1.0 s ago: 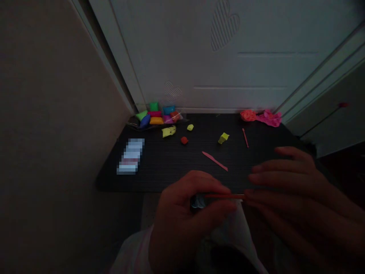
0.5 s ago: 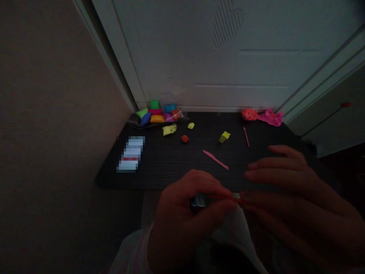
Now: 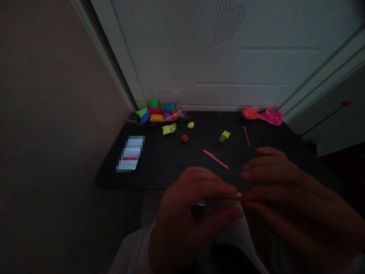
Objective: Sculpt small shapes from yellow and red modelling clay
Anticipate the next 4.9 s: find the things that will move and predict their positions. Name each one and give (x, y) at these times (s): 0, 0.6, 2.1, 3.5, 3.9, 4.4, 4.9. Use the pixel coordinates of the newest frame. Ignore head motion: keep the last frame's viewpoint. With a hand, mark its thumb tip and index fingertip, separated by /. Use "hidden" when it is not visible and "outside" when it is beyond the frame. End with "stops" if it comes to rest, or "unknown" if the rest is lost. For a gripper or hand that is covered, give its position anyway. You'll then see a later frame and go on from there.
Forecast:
thin red clay strip: (233, 199) (241, 200) (238, 201) (238, 199) (238, 198) (236, 197) (232, 196)
left hand: (242, 214)/(241, 198) (231, 205)/(239, 198) (234, 208)/(241, 201) (230, 207)/(235, 199) (230, 204)/(235, 199) (229, 204)/(235, 199) (226, 202)/(232, 197)
right hand: (249, 201)/(242, 201) (252, 200)/(245, 200) (246, 206)/(239, 203) (247, 203)/(239, 203) (246, 202)/(239, 202) (241, 206)/(235, 198) (243, 202)/(236, 202)

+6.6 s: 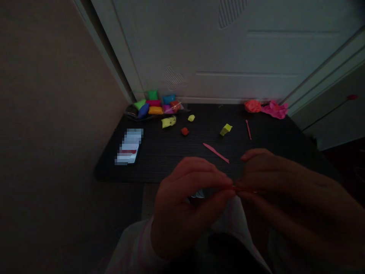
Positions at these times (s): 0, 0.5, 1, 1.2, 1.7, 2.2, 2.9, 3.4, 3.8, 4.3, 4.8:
thin red clay strip: (235, 187) (235, 187) (236, 185) (232, 182) (204, 163) (197, 163) (199, 165) (198, 165) (198, 162) hidden hidden
left hand: (231, 196)/(240, 188) (231, 194)/(237, 189) (230, 194)/(235, 185) (225, 189)/(231, 184) (198, 166)/(199, 162) (194, 177)/(193, 163) (200, 179)/(195, 164) (200, 181)/(194, 164) (198, 177)/(193, 159) (167, 158)/(165, 150) (169, 159)/(166, 151)
right hand: (245, 194)/(237, 196) (245, 196)/(237, 193) (242, 192)/(234, 188) (237, 189)/(230, 181) (216, 170)/(213, 165) (204, 176)/(200, 161) (207, 174)/(205, 159) (205, 175)/(202, 160) (209, 171)/(206, 156) (180, 153)/(183, 152) (178, 155)/(181, 150)

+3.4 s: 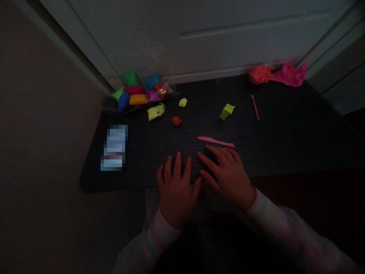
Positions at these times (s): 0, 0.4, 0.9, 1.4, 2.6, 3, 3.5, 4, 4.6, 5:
thin red clay strip: (196, 160) (195, 157) hidden hidden (186, 162) stops
left hand: (199, 179)/(190, 159) (196, 175)/(188, 154) (157, 158)/(154, 147) (159, 159)/(155, 149) stops
right hand: (203, 172)/(199, 155) (207, 167)/(203, 150) (172, 150)/(176, 146) (170, 152)/(174, 145) (173, 141)/(178, 140) (175, 157)/(179, 152) (175, 154)/(179, 149) (175, 154)/(180, 148) (174, 150)/(178, 144) (175, 154)/(180, 147)

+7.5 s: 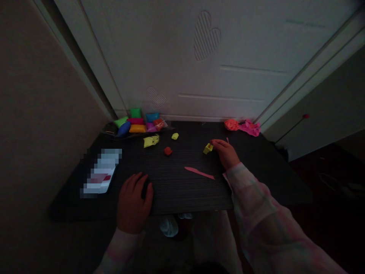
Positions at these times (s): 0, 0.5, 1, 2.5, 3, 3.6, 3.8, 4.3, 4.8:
thin red clay strip: (210, 142) (213, 142) (209, 144) (179, 165) (182, 166) (168, 157) (166, 143) hidden hidden
left hand: (150, 186)/(150, 176) (151, 186)/(150, 176) (151, 186)/(149, 177) (183, 169)/(180, 164) (180, 170)/(181, 167) (171, 159)/(170, 156) (167, 147)/(166, 144) (169, 151)/(172, 152) (168, 151)/(170, 150)
right hand: (212, 143)/(211, 142) (214, 144)/(212, 140) (209, 144)/(209, 143) (181, 166)/(180, 165) (182, 165)/(181, 165) (187, 164)/(181, 166) (181, 156)/(176, 156) (179, 148)/(176, 148) (179, 146)/(176, 145)

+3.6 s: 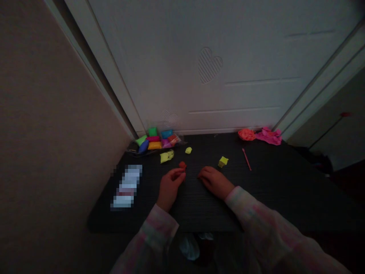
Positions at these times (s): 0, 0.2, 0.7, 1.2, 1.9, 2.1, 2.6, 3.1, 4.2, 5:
thin red clay strip: (184, 172) (180, 158) hidden hidden hidden hidden hidden hidden hidden hidden
red clay lump: (182, 165) (182, 165) (184, 165) (181, 164) (183, 164) (185, 162) (182, 163) (184, 168) (175, 159) (183, 154)
small yellow clay lump: (188, 151) (188, 151) (188, 151) (188, 151) (188, 151) (188, 151) (188, 151) (188, 151) (189, 152) (194, 160)
left hand: (187, 174)/(185, 170) (182, 162)/(181, 159) (184, 166)/(186, 166) (183, 166)/(185, 164) (185, 165)/(179, 160) (183, 163)/(183, 159) (179, 160)/(180, 158) (182, 159)/(185, 165) (178, 162)/(177, 157) (191, 156)/(193, 152)
right hand: (202, 178)/(197, 180) (196, 170)/(191, 170) (194, 162)/(190, 162) (193, 160)/(191, 159) (185, 169)/(181, 162) (186, 165)/(186, 161) (186, 166)/(185, 161) (184, 170)/(187, 169) (190, 154)/(188, 150) (194, 157)/(195, 159)

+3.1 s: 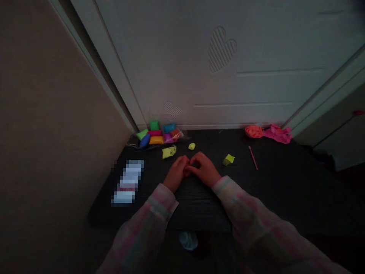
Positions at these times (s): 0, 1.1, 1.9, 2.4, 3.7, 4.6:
red clay lump: (188, 165) (178, 155) (187, 150) (193, 147) stops
small yellow clay lump: (192, 146) (193, 147) (198, 156) (196, 156) (194, 154) (194, 160)
left hand: (186, 155)/(189, 162) (181, 158)/(181, 153) (195, 152)/(197, 148) (193, 153)/(195, 141) (196, 156)/(193, 153) (196, 160)/(195, 154)
right hand: (187, 167)/(190, 165) (193, 150)/(191, 145) (199, 154)/(199, 156) (198, 154)/(194, 156) (193, 157)/(195, 155) (195, 160)/(195, 159)

